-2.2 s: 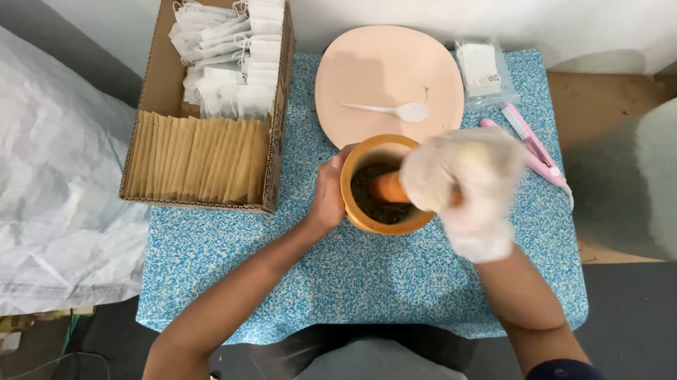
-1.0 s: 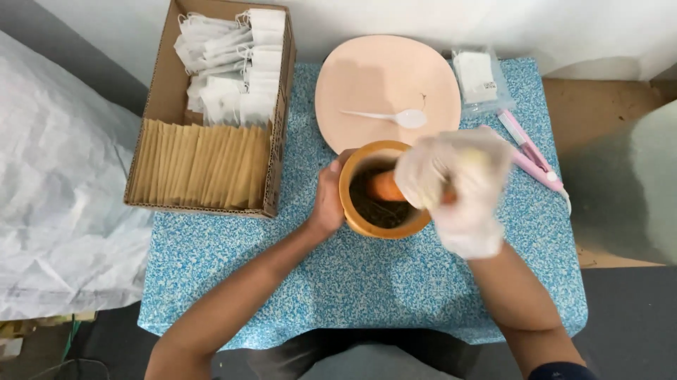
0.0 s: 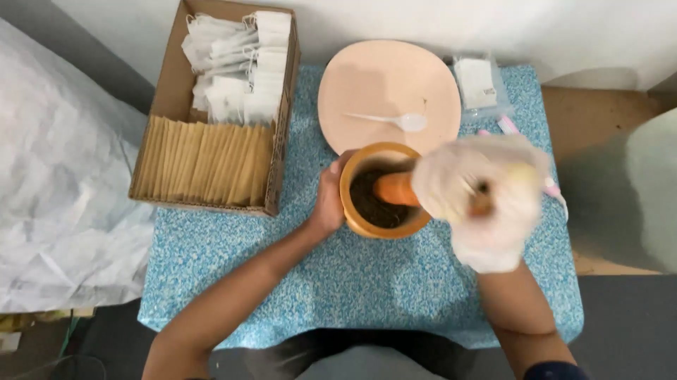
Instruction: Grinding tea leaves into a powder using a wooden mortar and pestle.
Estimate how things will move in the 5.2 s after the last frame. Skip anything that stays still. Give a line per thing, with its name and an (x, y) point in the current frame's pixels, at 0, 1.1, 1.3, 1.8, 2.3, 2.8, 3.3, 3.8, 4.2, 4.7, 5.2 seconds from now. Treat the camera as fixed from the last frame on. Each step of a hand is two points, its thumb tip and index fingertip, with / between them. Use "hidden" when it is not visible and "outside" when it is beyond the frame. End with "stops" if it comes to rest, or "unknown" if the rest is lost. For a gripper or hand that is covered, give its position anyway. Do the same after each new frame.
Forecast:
orange wooden pestle: (425, 193) (423, 202) (417, 196) (418, 202) (407, 197) (391, 204) (415, 197) (396, 224) (392, 207) (406, 201) (403, 186)
right hand: (502, 178)/(531, 171) (440, 168)/(442, 217) (430, 161)/(437, 205) (464, 156)/(448, 214) (421, 206)/(436, 209) (424, 171)/(409, 232) (427, 159)/(415, 215) (414, 168)/(410, 227) (440, 152)/(418, 226) (403, 157)/(409, 226) (462, 188)/(426, 219)

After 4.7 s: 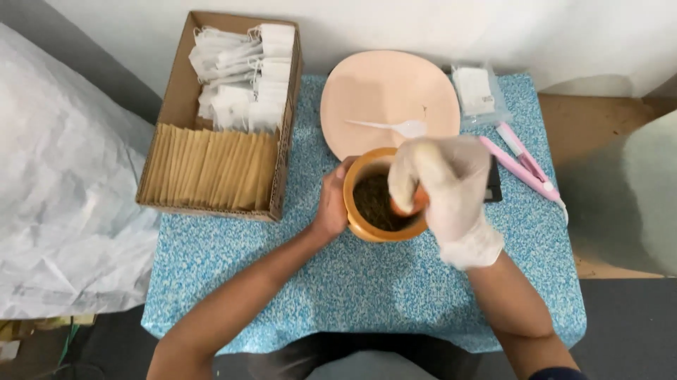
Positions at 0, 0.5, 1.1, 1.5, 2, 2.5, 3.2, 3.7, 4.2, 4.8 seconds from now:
orange wooden pestle: (414, 196) (411, 181) (393, 177) (397, 181) (411, 199) (404, 186) (418, 194) (419, 202) (418, 178) (405, 178)
right hand: (411, 153)/(416, 221) (469, 180)/(432, 214) (411, 140)/(425, 190) (393, 146)/(411, 192) (417, 170)/(416, 207) (425, 133)/(413, 192) (430, 164)/(428, 202) (461, 157)/(445, 200) (446, 135)/(434, 177) (443, 137)/(419, 175)

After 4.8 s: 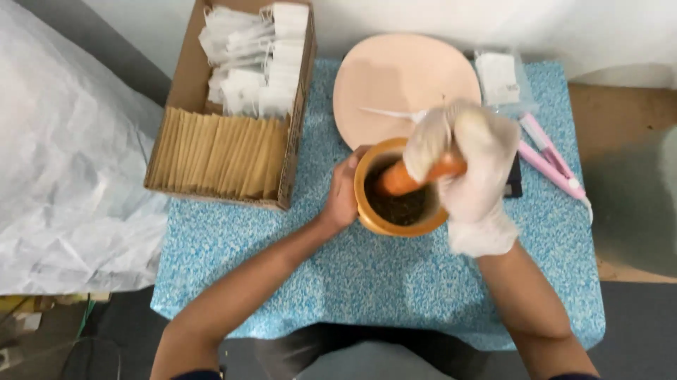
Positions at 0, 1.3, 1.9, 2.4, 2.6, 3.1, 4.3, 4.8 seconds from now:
left hand: (356, 155)/(387, 150) (354, 156)/(388, 151) (355, 158)/(388, 154) (355, 160)/(389, 156) (355, 158)/(388, 155) (357, 160)/(390, 154) (356, 149)/(395, 147) (364, 151)/(400, 159)
right hand: (465, 128)/(436, 169) (449, 124)/(423, 177) (483, 119)/(412, 170) (441, 127)/(395, 160) (440, 118)/(399, 158) (456, 126)/(408, 150) (483, 133)/(431, 170) (499, 129)/(431, 182)

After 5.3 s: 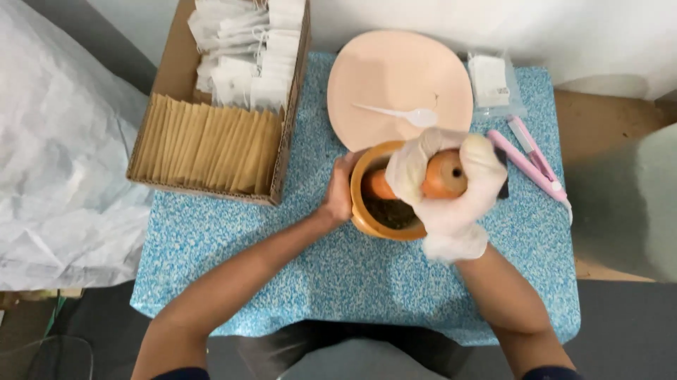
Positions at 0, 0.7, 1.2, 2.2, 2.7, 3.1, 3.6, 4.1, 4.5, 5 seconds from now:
orange wooden pestle: (415, 180) (436, 179) (426, 179) (427, 173) (442, 168) (437, 171) (432, 176) (461, 174) (452, 168) (435, 174)
left hand: (360, 152)/(397, 156) (359, 148)/(396, 152) (356, 149)/(389, 149) (345, 145)/(391, 146) (343, 150)/(392, 155) (344, 150)/(389, 154) (344, 152)/(390, 156) stops
right hand: (415, 160)/(419, 177) (480, 136)/(438, 179) (491, 132)/(433, 175) (478, 118)/(427, 183) (491, 123)/(449, 179) (483, 137)/(451, 175) (476, 133)/(447, 156) (469, 160)/(468, 180) (504, 118)/(464, 170) (480, 122)/(447, 177)

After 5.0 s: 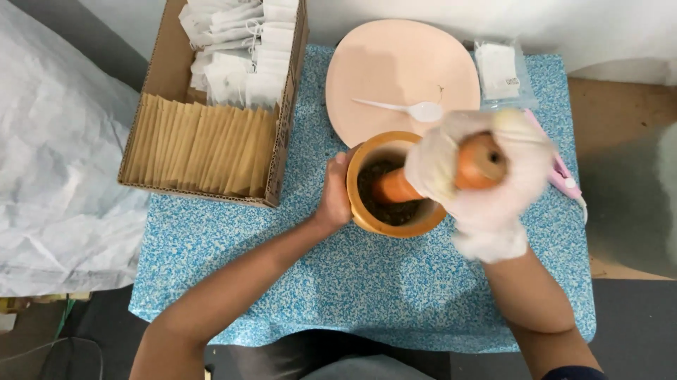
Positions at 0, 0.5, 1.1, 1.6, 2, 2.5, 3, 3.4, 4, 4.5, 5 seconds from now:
orange wooden pestle: (437, 174) (436, 171) (431, 188) (443, 184) (439, 193) (428, 178) (433, 175) (418, 179) (427, 183) (422, 189) (448, 190)
left hand: (344, 151)/(391, 153) (343, 149)/(391, 148) (344, 153)/(389, 167) (343, 153)/(392, 155) (344, 153)/(392, 159) (344, 150)/(392, 150) (342, 150)/(390, 150) (344, 151)/(393, 152) (344, 152)/(393, 159) (346, 152)/(390, 153) (344, 154)/(389, 161)
right hand: (487, 114)/(450, 177) (487, 116)/(440, 186) (444, 201)/(432, 203) (486, 157)/(452, 195) (442, 176)/(436, 201) (448, 197)/(440, 194) (468, 149)/(430, 189) (415, 166)/(425, 179) (438, 183)/(431, 196) (440, 186)/(421, 217) (453, 156)/(443, 194)

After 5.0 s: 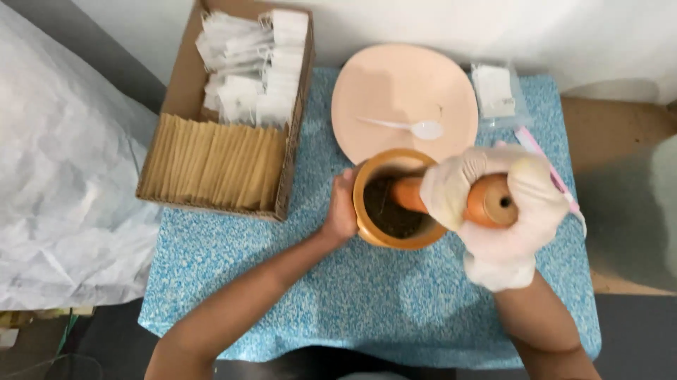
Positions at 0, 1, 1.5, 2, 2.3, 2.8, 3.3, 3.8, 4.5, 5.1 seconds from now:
orange wooden pestle: (451, 197) (443, 194) (420, 204) (449, 177) (440, 204) (441, 173) (423, 200) (438, 185) (438, 193) (434, 194)
right hand: (455, 166)/(446, 201) (446, 189)/(439, 188) (432, 212)/(426, 218) (477, 165)/(466, 175) (469, 178)/(456, 205) (475, 150)/(442, 188) (496, 157)/(437, 202) (460, 180)/(440, 192) (451, 165)/(429, 200) (437, 180)/(425, 202)

